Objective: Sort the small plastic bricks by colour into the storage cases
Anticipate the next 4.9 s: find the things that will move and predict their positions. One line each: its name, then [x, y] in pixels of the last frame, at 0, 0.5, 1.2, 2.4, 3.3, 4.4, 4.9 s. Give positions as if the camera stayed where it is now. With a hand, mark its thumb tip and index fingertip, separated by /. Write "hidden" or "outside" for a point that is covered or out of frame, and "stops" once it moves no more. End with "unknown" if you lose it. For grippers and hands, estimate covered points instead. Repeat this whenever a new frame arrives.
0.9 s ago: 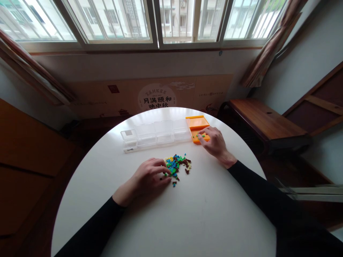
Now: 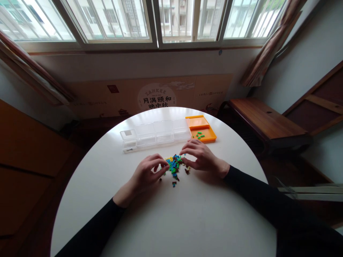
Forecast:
small green brick: [169, 166] [173, 166] [186, 145] hidden hidden hidden hidden
small green brick: hidden hidden hidden [173, 161] [181, 153] hidden hidden
right hand: [182, 159]/[180, 157] [176, 169]/[174, 169] [190, 145]/[189, 146] [177, 166]/[175, 163] [183, 155]/[182, 154] [195, 139]/[195, 140] [175, 169]/[174, 164]

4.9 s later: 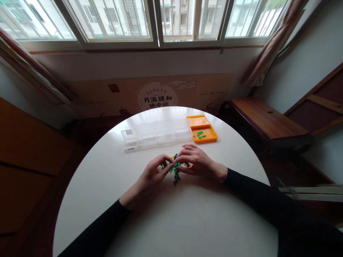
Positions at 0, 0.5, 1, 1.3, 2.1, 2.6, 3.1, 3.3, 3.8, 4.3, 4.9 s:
small green brick: [175, 164] [176, 165] [175, 164] [175, 164] [202, 135] hidden hidden hidden hidden hidden hidden
small green brick: hidden hidden hidden hidden hidden hidden hidden hidden [172, 190] [172, 190] [172, 168]
left hand: [174, 164]/[173, 164] [174, 166]/[175, 164] [175, 166]/[173, 165] [175, 166]/[173, 165] [170, 170]/[170, 170] [171, 169]/[169, 170] [171, 169]/[169, 169] [171, 168]/[171, 169] [170, 165]/[169, 167] [177, 195]/[171, 187] [172, 169]/[170, 169]
right hand: [177, 169]/[176, 164] [177, 166]/[177, 168] [177, 166]/[177, 165] [177, 166]/[177, 165] [203, 135]/[203, 136] [198, 138]/[198, 141] [196, 141]/[196, 143] [196, 141]/[196, 143] [193, 145]/[192, 147] [192, 146]/[191, 148] [188, 151]/[188, 154]

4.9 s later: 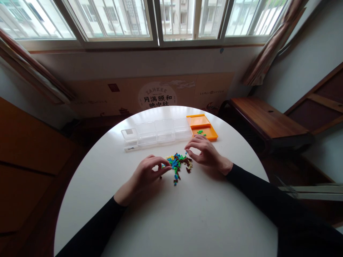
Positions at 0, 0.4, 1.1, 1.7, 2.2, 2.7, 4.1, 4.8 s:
small green brick: [171, 167] [172, 162] [174, 163] [173, 162] [195, 138] [201, 133] hidden hidden
left hand: [171, 168]/[169, 168] [171, 163]/[171, 161] [173, 165]/[173, 163] [173, 163]/[172, 163] [167, 164]/[166, 166] [165, 164]/[165, 166] [169, 165]/[170, 164] [168, 162]/[168, 162]
right hand: [187, 150]/[187, 153] [180, 163]/[178, 163] [176, 165]/[176, 163] [176, 165]/[174, 163] [195, 139]/[194, 139] [203, 134]/[201, 134] [185, 157]/[182, 159] [184, 158]/[180, 159]

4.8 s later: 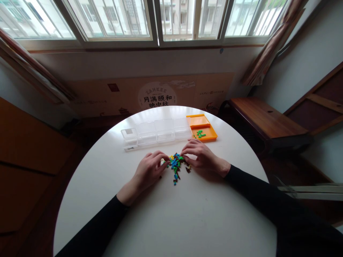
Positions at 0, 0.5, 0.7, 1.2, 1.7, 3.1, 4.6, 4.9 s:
small green brick: [169, 162] [174, 161] [174, 161] [177, 159] hidden hidden hidden hidden
left hand: [168, 161]/[168, 162] [172, 163]/[173, 162] [173, 163]/[173, 162] [172, 163]/[171, 160] [167, 163]/[167, 164] [162, 180]/[162, 175] [170, 166]/[169, 163] [172, 166]/[173, 164]
right hand: [184, 158]/[180, 159] [176, 164]/[176, 162] [176, 163]/[176, 162] [178, 161]/[178, 160] [182, 159]/[182, 158] [188, 158]/[187, 158] [178, 163]/[178, 163] [177, 164]/[177, 163]

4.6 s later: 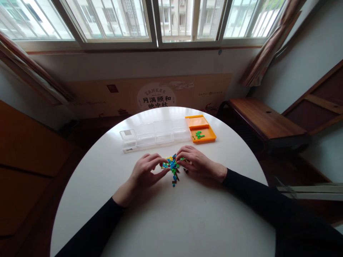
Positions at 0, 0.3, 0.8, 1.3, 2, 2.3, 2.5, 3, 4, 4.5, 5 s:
small green brick: hidden [173, 164] [173, 165] [173, 164] [173, 163] [183, 146] [199, 133] hidden hidden hidden hidden
small green brick: hidden hidden hidden hidden hidden hidden hidden hidden [171, 160] [172, 161] [179, 160]
left hand: [168, 167]/[167, 164] [170, 167]/[171, 165] [171, 166]/[172, 165] [170, 165]/[170, 166] [170, 165]/[171, 166] [168, 165]/[168, 165] [166, 164]/[167, 165] [169, 170]/[171, 171] [169, 161]/[170, 165] [171, 161]/[171, 165] [165, 163]/[166, 162]
right hand: [177, 164]/[177, 164] [175, 165]/[175, 164] [174, 166]/[175, 167] [174, 168]/[175, 165] [175, 166]/[175, 165] [186, 147]/[186, 148] [200, 134]/[200, 135] [196, 138]/[195, 138] [173, 167]/[174, 163] [172, 164]/[173, 164] [179, 162]/[180, 161]

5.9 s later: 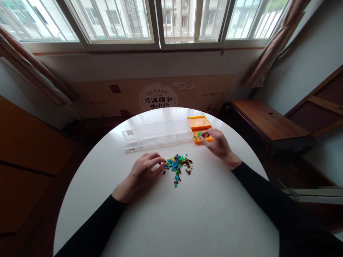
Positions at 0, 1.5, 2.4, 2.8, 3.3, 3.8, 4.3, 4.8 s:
left hand: [165, 163]/[165, 164] [160, 165]/[162, 166] [161, 164]/[163, 166] [161, 164]/[163, 166] [163, 162]/[164, 164] [173, 163]/[172, 162] stops
right hand: [201, 137]/[202, 139] [189, 155]/[186, 157] [188, 155]/[182, 153] [186, 158]/[184, 159] [185, 155]/[186, 157] [177, 159]/[177, 161] [176, 161]/[176, 163] [175, 163]/[177, 162]

